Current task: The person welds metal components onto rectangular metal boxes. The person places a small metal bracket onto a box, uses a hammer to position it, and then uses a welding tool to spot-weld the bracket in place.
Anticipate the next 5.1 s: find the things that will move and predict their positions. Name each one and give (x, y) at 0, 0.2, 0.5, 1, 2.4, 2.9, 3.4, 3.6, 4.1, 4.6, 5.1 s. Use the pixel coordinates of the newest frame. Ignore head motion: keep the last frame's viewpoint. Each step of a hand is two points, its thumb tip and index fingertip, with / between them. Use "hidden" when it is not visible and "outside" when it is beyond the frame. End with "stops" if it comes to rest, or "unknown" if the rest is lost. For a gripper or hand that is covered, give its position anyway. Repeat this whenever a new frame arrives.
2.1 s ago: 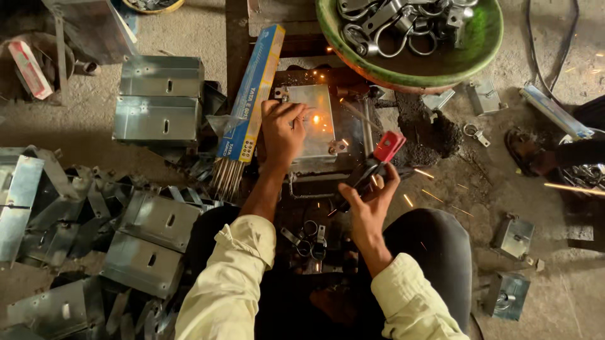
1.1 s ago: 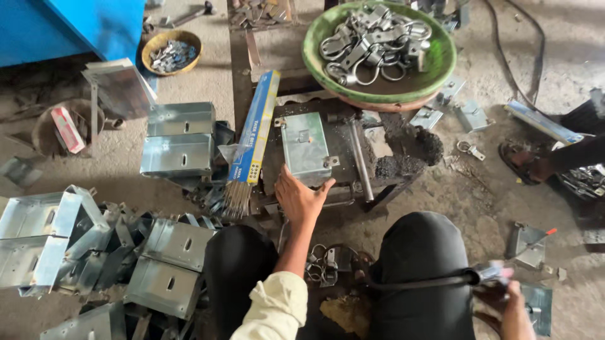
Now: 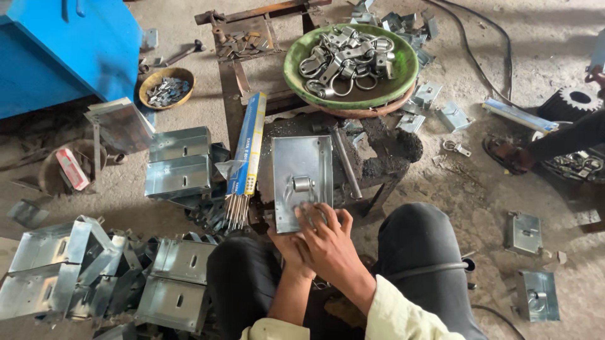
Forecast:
red and black welding electrode holder: (469, 264) (469, 264) (469, 264) (469, 264) (364, 169) (345, 167) (346, 163) (346, 163) (346, 159) stops
rectangular galvanized metal box: (302, 181) (299, 182) (301, 188) (303, 189) (300, 157) stops
left hand: (273, 217)/(298, 200) (276, 222)/(303, 205) (283, 235)/(313, 215) (275, 231)/(310, 211) (313, 241)/(313, 229) (308, 247)/(305, 233) (310, 250)/(306, 234) (310, 249)/(306, 234) (308, 253)/(306, 236) (313, 251)/(309, 237) (310, 254)/(306, 237)
right hand: (299, 241)/(298, 210) (301, 239)/(294, 210) (291, 241)/(292, 216) (292, 232)/(287, 218) (362, 182)/(378, 158) (329, 193)/(350, 165) (328, 189)/(350, 165) (329, 190)/(347, 166) (331, 185)/(348, 162) (334, 183)/(347, 159) (341, 178)/(348, 159)

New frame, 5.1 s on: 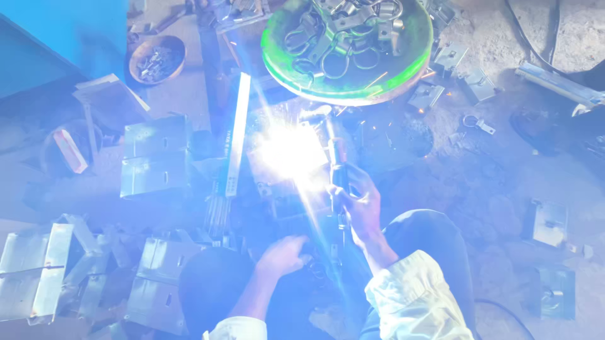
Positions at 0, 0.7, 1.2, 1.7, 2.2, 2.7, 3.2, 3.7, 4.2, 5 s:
red and black welding electrode holder: (338, 168) (311, 197) (300, 200) (297, 196) (294, 196) (296, 194) (296, 194) (290, 214) (566, 205) (504, 259)
rectangular galvanized metal box: (288, 156) (288, 156) (288, 156) (288, 156) (288, 156) (288, 156) (288, 156) (288, 156) (288, 156) (316, 167)
left hand: (309, 259)/(306, 238) (319, 262)/(316, 243) (322, 256)/(319, 237) (323, 255)/(320, 241) (321, 250)/(319, 240) (320, 251)/(322, 242) (321, 250)/(319, 241) (324, 249)/(323, 236) (306, 236)/(301, 214) (298, 184)/(298, 182)
right hand: (336, 188)/(347, 163) (311, 232)/(305, 208) (304, 230)/(283, 218) (300, 230)/(281, 215) (303, 233)/(280, 214) (302, 232)/(282, 212) (303, 232)/(282, 212) (297, 238)/(285, 228) (598, 246)/(551, 210) (511, 260)/(508, 259)

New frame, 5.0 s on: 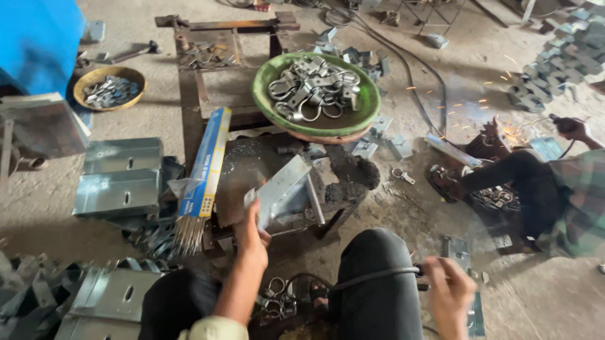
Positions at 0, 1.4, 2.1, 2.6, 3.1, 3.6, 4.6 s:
rectangular galvanized metal box: (281, 190) (428, 60) hidden hidden hidden hidden hidden
rectangular galvanized metal box: outside outside outside outside (163, 214) (279, 204) (277, 210)
left hand: (261, 205)/(256, 207) (224, 291)/(228, 271) outside outside (163, 221)/(164, 210) (314, 240)/(302, 216) (263, 199)/(264, 193)
right hand: (429, 265)/(426, 266) (467, 182)/(472, 172) (292, 310)/(281, 295) (289, 299)/(279, 285) (287, 291)/(278, 271) (331, 158)/(325, 155) (323, 113)/(323, 115)

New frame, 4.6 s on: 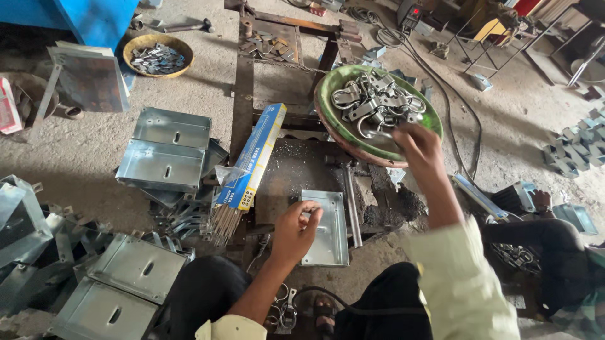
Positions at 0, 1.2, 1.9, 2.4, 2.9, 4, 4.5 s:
steel ball-peen hammer: (352, 201) (352, 201) (352, 195) (370, 212) (444, 312) (355, 234) (421, 246)
steel ring handle with latch tab: (376, 133) (326, 221) (323, 225) (325, 223) (329, 227) (324, 224) (320, 230)
left hand: (322, 212)/(320, 205) (330, 228)/(328, 222) (316, 255)/(326, 243) (334, 261)/(330, 242) (335, 262)/(332, 248) (327, 264)/(328, 248) (338, 260)/(326, 249)
right hand: (396, 139)/(392, 139) (328, 228)/(325, 205) (352, 219)/(361, 213) (363, 257)/(364, 244) (407, 315)/(418, 293) (363, 256)/(362, 249) (409, 272)/(421, 255)

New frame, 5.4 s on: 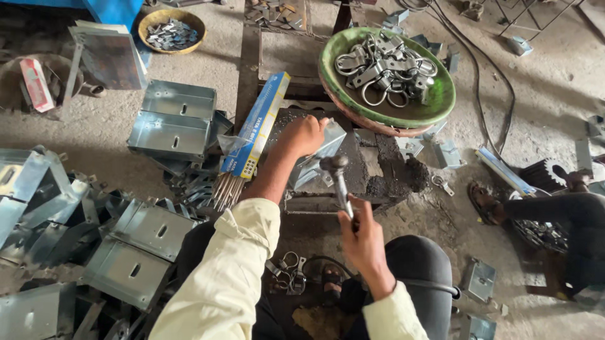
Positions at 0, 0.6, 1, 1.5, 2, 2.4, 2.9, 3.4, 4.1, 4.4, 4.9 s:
red and black welding electrode holder: (456, 293) (456, 293) (456, 293) (456, 293) (456, 293) (456, 293) (469, 306) (447, 186) (360, 181) (353, 178) (351, 177)
rectangular galvanized metal box: (318, 151) (319, 157) (317, 158) (315, 158) (266, 156) (306, 150) (316, 168) (318, 150) stops
steel ball-peen hammer: (341, 191) (350, 193) (361, 189) (361, 206) (358, 193) stops
left hand: (327, 120)/(315, 134) (330, 121)/(316, 135) (327, 126)/(312, 139) (321, 122)/(309, 139) (247, 148)/(256, 145) (309, 175)/(299, 164) (302, 171)/(293, 167) (310, 151)/(314, 146) (304, 145)/(306, 141) stops
right hand: (343, 216)/(351, 199) (349, 212)/(352, 200) (356, 213)/(359, 199) (350, 210)/(358, 192) (434, 237)/(439, 224) (461, 297)/(439, 314) (484, 308)/(460, 296) (424, 213)/(422, 196) (328, 206)/(358, 192) (320, 206)/(349, 189) (318, 205)/(347, 188)

